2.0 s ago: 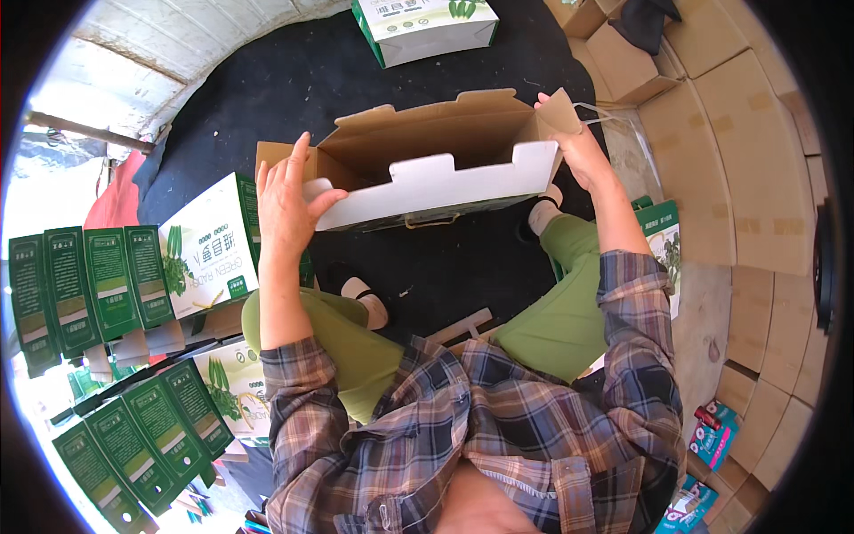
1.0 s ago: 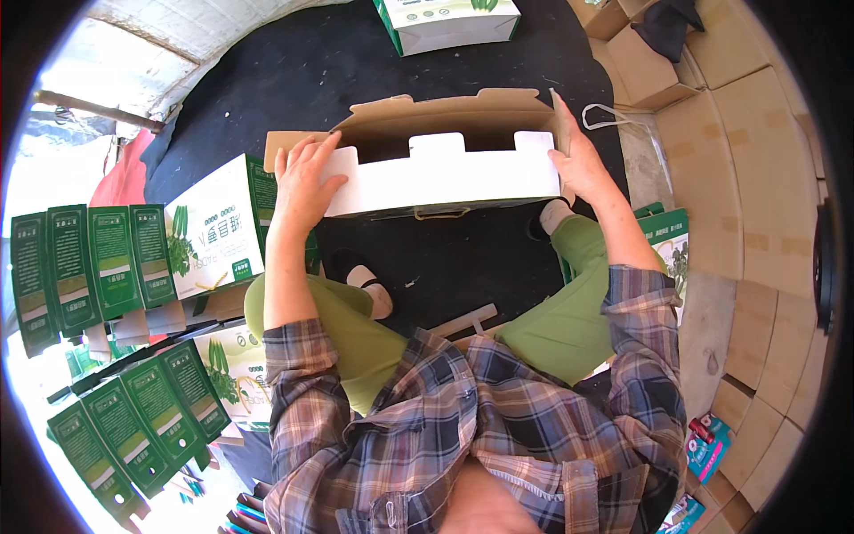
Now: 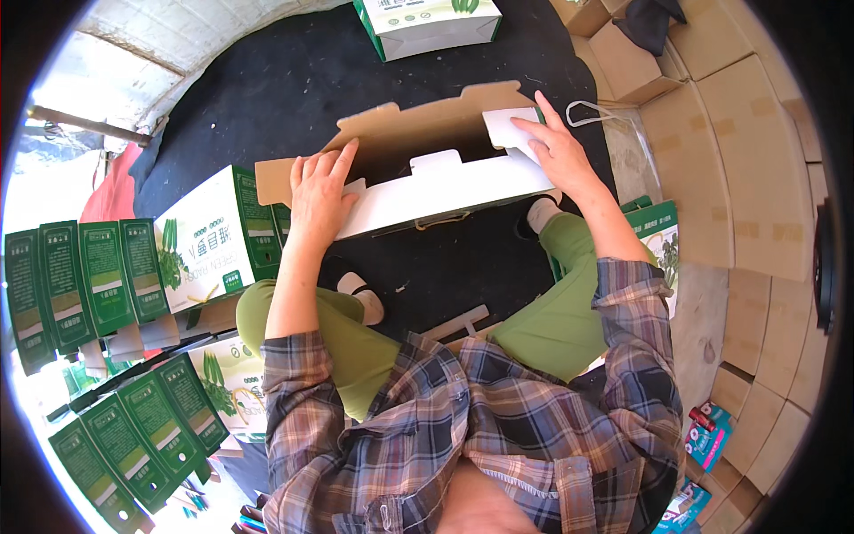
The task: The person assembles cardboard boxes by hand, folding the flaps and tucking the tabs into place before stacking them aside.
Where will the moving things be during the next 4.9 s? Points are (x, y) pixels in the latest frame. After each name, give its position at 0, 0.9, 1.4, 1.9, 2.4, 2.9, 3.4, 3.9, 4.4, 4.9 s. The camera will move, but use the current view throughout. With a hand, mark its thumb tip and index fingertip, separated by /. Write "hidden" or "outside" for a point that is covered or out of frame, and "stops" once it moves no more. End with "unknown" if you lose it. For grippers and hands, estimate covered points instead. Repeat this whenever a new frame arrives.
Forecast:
green and white radish gift box: (430, 167) (437, 171) (439, 175) (442, 179) (444, 223) (427, 162) (427, 171) stops
left hand: (351, 190)/(353, 137) (346, 174)/(338, 153) (377, 182)/(354, 136) (378, 179)/(359, 144) (336, 183)/(355, 195) (314, 175)/(330, 177) (330, 186)/(339, 186) (335, 176)/(326, 143) (354, 187)/(340, 138) (375, 219)/(361, 161)
right hand: (528, 145)/(515, 112) (533, 138)/(525, 96) (518, 142)/(513, 110) (506, 150)/(517, 114) (535, 142)/(524, 167) (541, 132)/(529, 137) (531, 172)/(527, 173) (532, 149)/(535, 147) (512, 167)/(517, 139) (515, 140)/(514, 137)

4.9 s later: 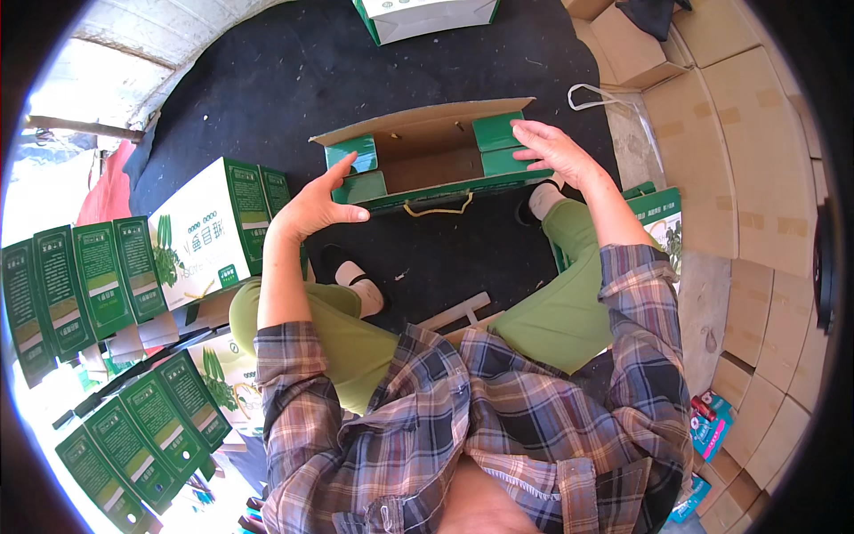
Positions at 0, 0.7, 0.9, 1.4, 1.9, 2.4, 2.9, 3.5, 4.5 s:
green and white radish gift box: (427, 158) (428, 158) (427, 158) (430, 160) (431, 156) (371, 102) (181, 272) (244, 399) (258, 397)
left hand: (369, 209)/(354, 149) (379, 208)/(374, 160) (372, 210)/(372, 161) (376, 207)/(379, 157) (398, 201)/(393, 157) (347, 156)/(308, 140) (162, 364)/(163, 336) (260, 450)/(259, 431) (215, 407)/(190, 406)
right hand: (515, 124)/(514, 121) (517, 183)/(504, 137) (515, 181)/(501, 138) (516, 182)/(502, 141) (520, 175)/(509, 126) (553, 123)/(553, 89) (534, 126)/(530, 98) (526, 134)/(521, 109) (539, 115)/(541, 86)

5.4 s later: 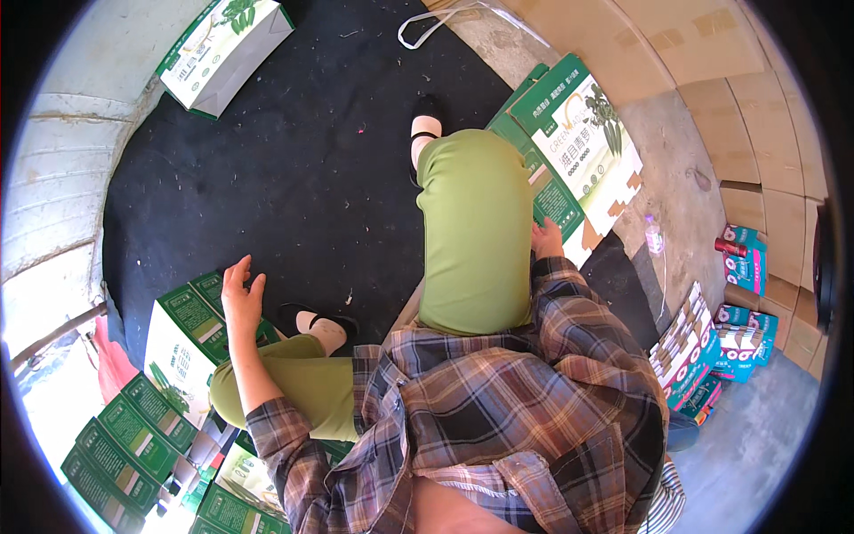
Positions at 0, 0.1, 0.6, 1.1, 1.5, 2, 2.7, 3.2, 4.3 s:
green and white radish gift box: (571, 154) (583, 153) (590, 146) (551, 75) (321, 52) (208, 206) (256, 195) (254, 188) (259, 186)
left hand: (259, 274)/(248, 253) (267, 268)/(257, 247) (274, 270)/(265, 245) (246, 255)/(233, 232) (168, 263)/(162, 251) (128, 329)/(130, 320) (169, 295)/(157, 292) (186, 282)/(166, 276) (231, 247)/(183, 217)
right hand: (543, 214)/(536, 214) (557, 209)/(547, 207) (604, 194)/(593, 192) (604, 123)/(595, 120) (377, 35)/(362, 28) (300, 71)/(297, 52) (336, 49)/outside (346, 83)/(320, 45) (305, 103)/(301, 74)

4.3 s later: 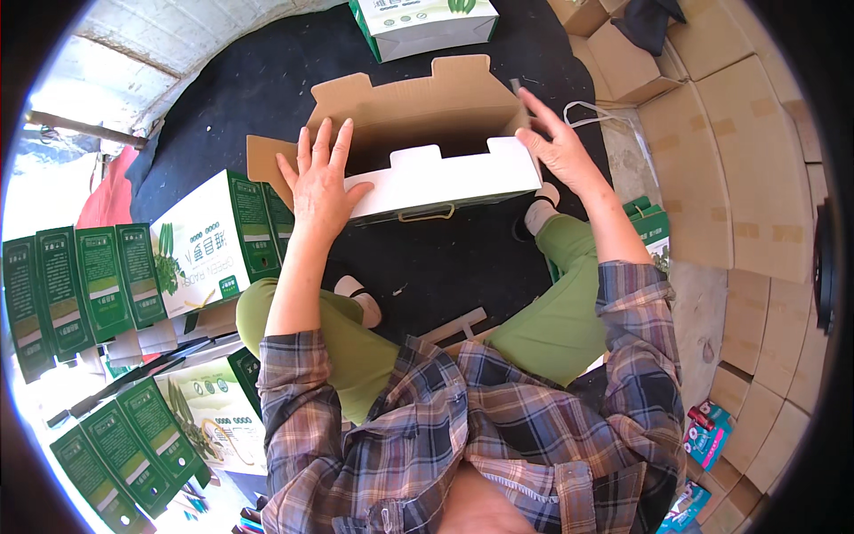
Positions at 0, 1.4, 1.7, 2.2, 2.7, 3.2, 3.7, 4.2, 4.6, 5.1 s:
green and white radish gift box: (420, 147) (421, 164) (423, 177) (433, 202) (439, 188) (425, 160) (423, 176) stops
left hand: (361, 177)/(347, 118) (354, 176)/(321, 125) (361, 187)/(331, 138) (323, 148)/(318, 153) (318, 176)/(314, 164) (313, 188)/(325, 189) (330, 180)/(331, 186) (366, 202)/(327, 156) (363, 212)/(345, 170) (343, 197)/(339, 170)
right hand: (523, 120)/(522, 94) (500, 145)/(500, 109) (492, 158)/(506, 113) (540, 115)/(537, 128) (547, 135)/(535, 146) (532, 162)/(528, 155) (526, 170)/(519, 167) (510, 162)/(510, 154) (511, 153)/(508, 147) (511, 193)/(506, 155)

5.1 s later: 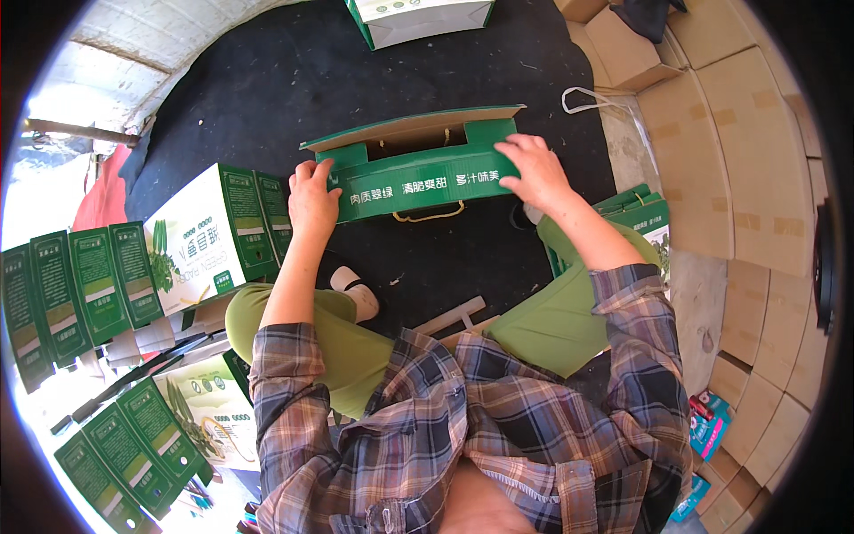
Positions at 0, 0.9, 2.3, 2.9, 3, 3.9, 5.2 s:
green and white radish gift box: (418, 163) (419, 163) (428, 161) (308, 96) (249, 122) (163, 245) (167, 244)
green and white radish gift box: (651, 224) (651, 224) (651, 224) (651, 224) (651, 224) (651, 224) (614, 270)
left hand: (335, 188)/(330, 161) (362, 215)/(363, 169) (393, 204)/(398, 157) (270, 150)/(255, 141) (218, 172)/(217, 168) (158, 298)/(162, 290) (333, 201)/(331, 179)
right hand: (508, 180)/(502, 141) (508, 190)/(492, 148) (511, 190)/(496, 141) (536, 134)/(533, 104) (530, 141)/(526, 113) (525, 134)/(521, 108) (564, 286)/(557, 288)

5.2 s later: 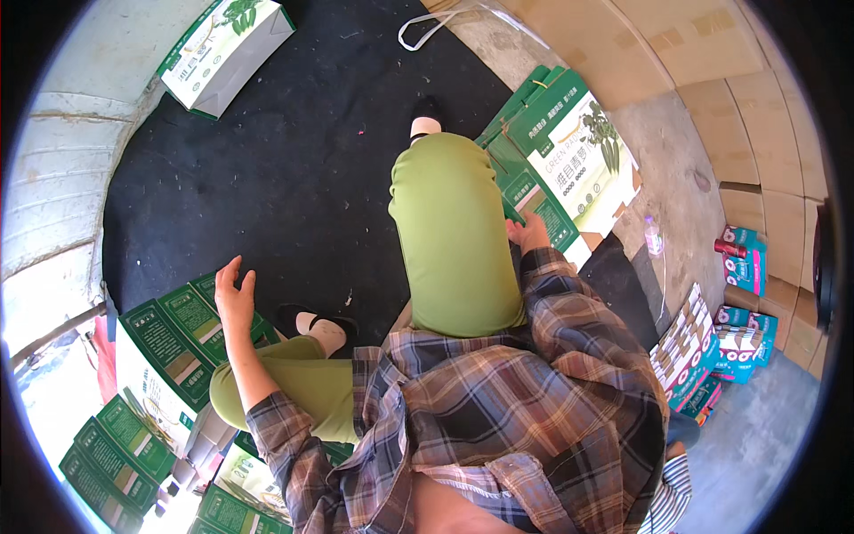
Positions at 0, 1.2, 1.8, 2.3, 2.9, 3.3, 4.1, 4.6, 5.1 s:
green and white radish gift box: (567, 167) (547, 64) (183, 223) (194, 223) (251, 214) (248, 209) (225, 226) (244, 227) (248, 232)
left hand: (249, 270)/(238, 253) (238, 245)/(224, 229) (151, 266)/(155, 267) (140, 294)/(144, 274) (199, 282)/(187, 270) (207, 286)/(201, 279) (179, 304)/(149, 295) (205, 273)/(197, 263) (248, 289)/(220, 264)
right hand: (524, 209)/(521, 214) (602, 88)/(587, 88) (363, 33)/(356, 22) (339, 53)/(338, 40) (324, 93)/(370, 27) (333, 96)/(358, 22) (351, 97)/(328, 54) (363, 104)/(335, 63) (325, 134)/(315, 81)

